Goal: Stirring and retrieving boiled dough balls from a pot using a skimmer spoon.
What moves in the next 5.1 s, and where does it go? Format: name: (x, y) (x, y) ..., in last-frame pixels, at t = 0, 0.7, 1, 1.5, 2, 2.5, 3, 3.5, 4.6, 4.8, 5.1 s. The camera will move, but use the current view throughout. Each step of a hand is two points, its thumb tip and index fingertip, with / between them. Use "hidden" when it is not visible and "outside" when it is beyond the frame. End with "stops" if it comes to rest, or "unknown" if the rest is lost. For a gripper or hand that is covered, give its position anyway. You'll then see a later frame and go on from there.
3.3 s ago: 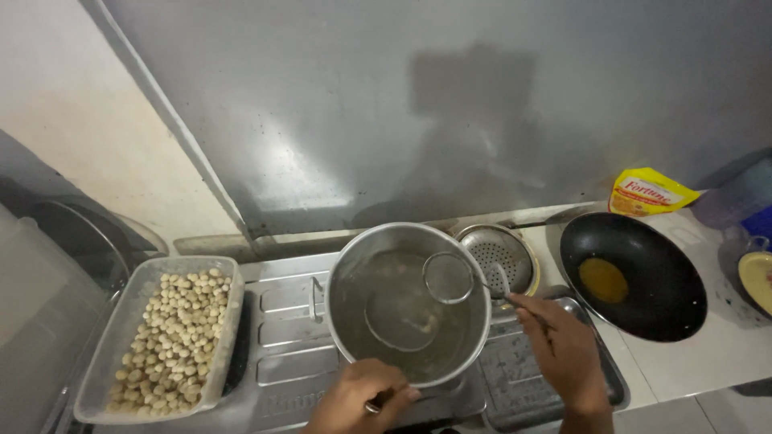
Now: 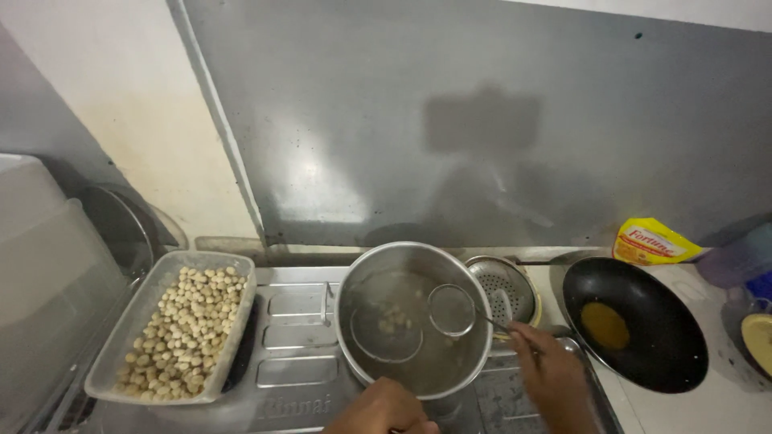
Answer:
small fine-mesh skimmer spoon: (451, 310) (426, 283) (438, 301) (426, 287) (432, 282) (417, 303) (415, 292) (425, 275) (436, 270) (434, 286) (442, 304)
left hand: (428, 425)/(408, 427) outside outside/(360, 431) (387, 415)/(369, 413) (377, 406)/(360, 404) (386, 416)/(344, 411) (390, 428)/(346, 419) outside/(348, 426) (342, 410)/(337, 413) (353, 397)/(357, 409) (352, 395)/(355, 402)
right hand: (513, 335)/(510, 325) (475, 320)/(474, 310) (470, 323)/(469, 314) (467, 317)/(466, 306) (471, 312)/(469, 300) (462, 330)/(457, 313) (463, 325)/(459, 312) (475, 329)/(470, 310) (516, 333)/(514, 322) (510, 336)/(508, 324) (508, 335)/(507, 323)

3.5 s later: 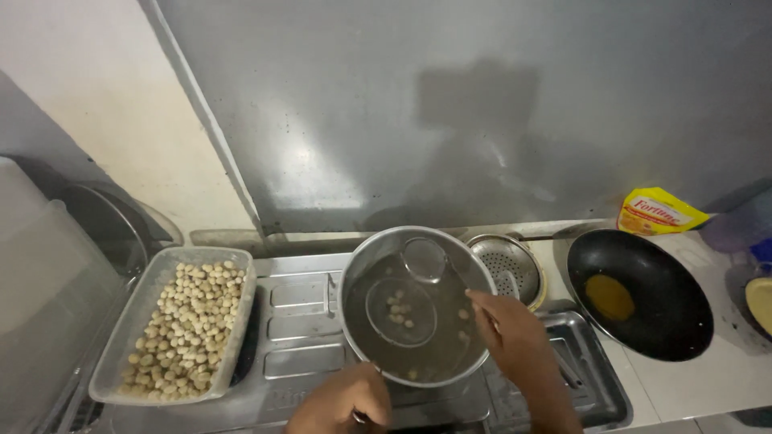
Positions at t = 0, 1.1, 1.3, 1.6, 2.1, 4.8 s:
small fine-mesh skimmer spoon: (425, 260) (436, 255) (434, 272) (443, 289) (458, 290) (448, 289)
large wire-mesh strainer with dark handle: (401, 313) (395, 311) (396, 315) (399, 311) (403, 312) (385, 286)
bunch of boiled dough balls: (399, 309) (398, 305) (400, 310) (402, 306) (406, 306) (384, 293)
left hand: outside/(353, 419) (346, 404)/(341, 407) (356, 391)/(361, 402) (355, 388)/(358, 395) (361, 370)/(369, 382) (373, 375)/(380, 384)
right hand: (478, 313)/(472, 294) (520, 316)/(518, 305) (514, 319)/(512, 307) (512, 318)/(510, 305) (517, 313)/(519, 301) (535, 314)/(542, 307)

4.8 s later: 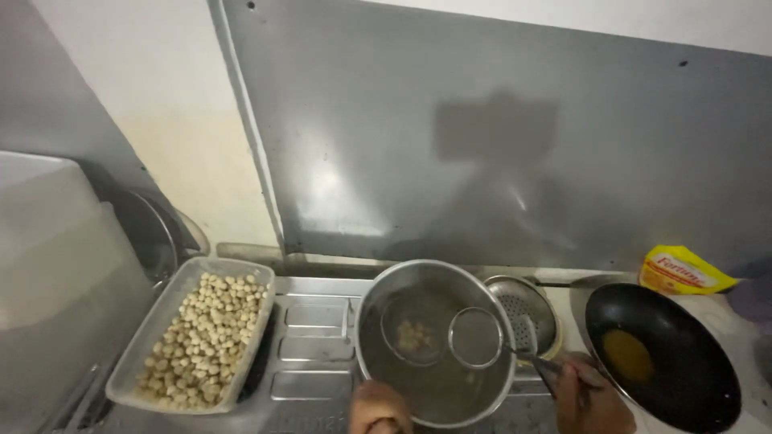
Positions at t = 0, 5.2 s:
small fine-mesh skimmer spoon: (475, 338) (470, 319)
right hand: (568, 376)/(575, 369) (514, 374)/(520, 365)

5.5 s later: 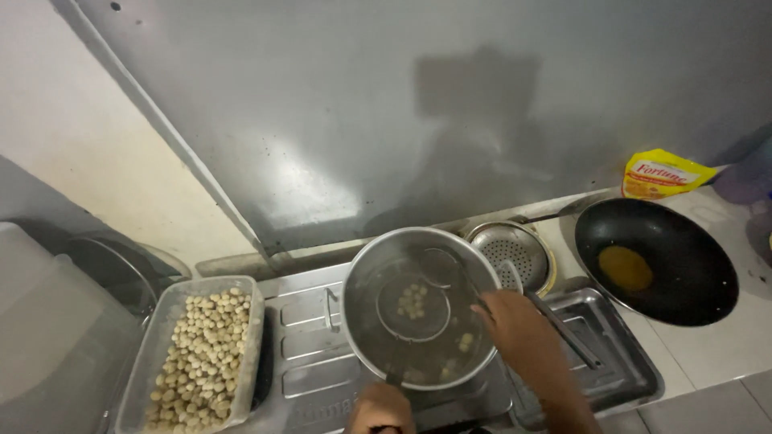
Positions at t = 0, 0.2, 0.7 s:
small fine-mesh skimmer spoon: (439, 268) (420, 281) (406, 309)
right hand: (474, 313)/(483, 302) (455, 314)/(465, 309) (448, 334)/(463, 339)

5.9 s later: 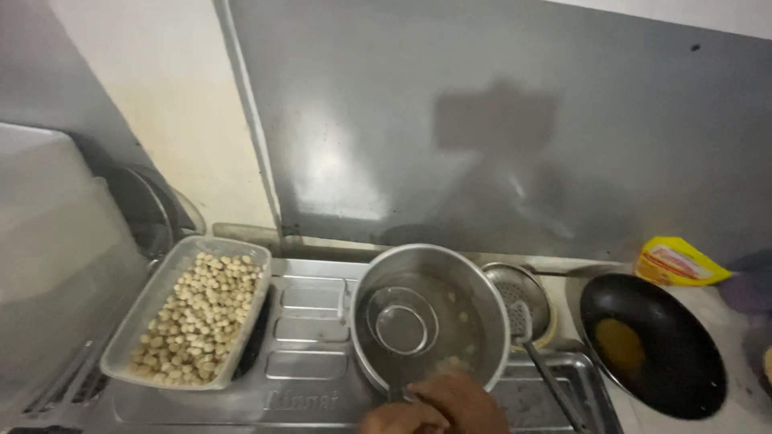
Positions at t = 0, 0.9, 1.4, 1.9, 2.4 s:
small fine-mesh skimmer spoon: (401, 329) (415, 339) (459, 343) (459, 337) (466, 298)
large wire-mesh strainer with dark handle: (402, 318) (412, 321) (420, 325) (419, 315) (423, 310)
left hand: (436, 426)/(433, 422) (432, 428)/(432, 419) (436, 427)/(436, 419) (438, 421)/(443, 417) (428, 415)/(429, 390)
right hand: (427, 410)/(417, 387) (455, 374)/(466, 360) (497, 369)/(507, 358) (501, 369)/(506, 350) (529, 359)/(534, 349)

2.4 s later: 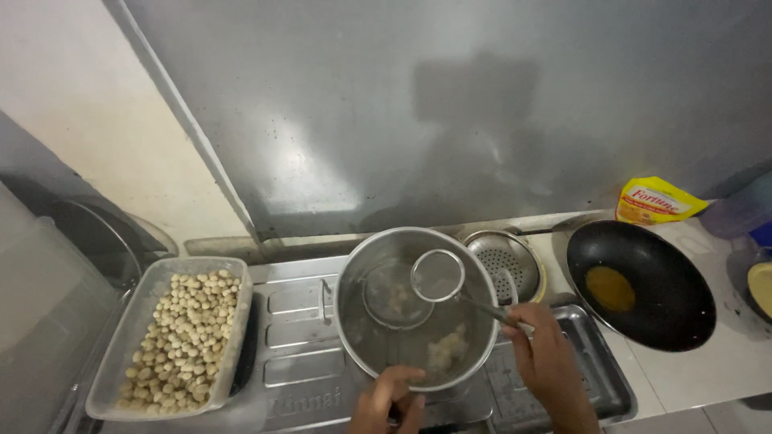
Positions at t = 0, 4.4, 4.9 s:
bunch of boiled dough balls: (399, 299) hidden (486, 301)
right hand: (507, 327)/(511, 315) (458, 329)/(454, 310) (478, 340)/(468, 306)

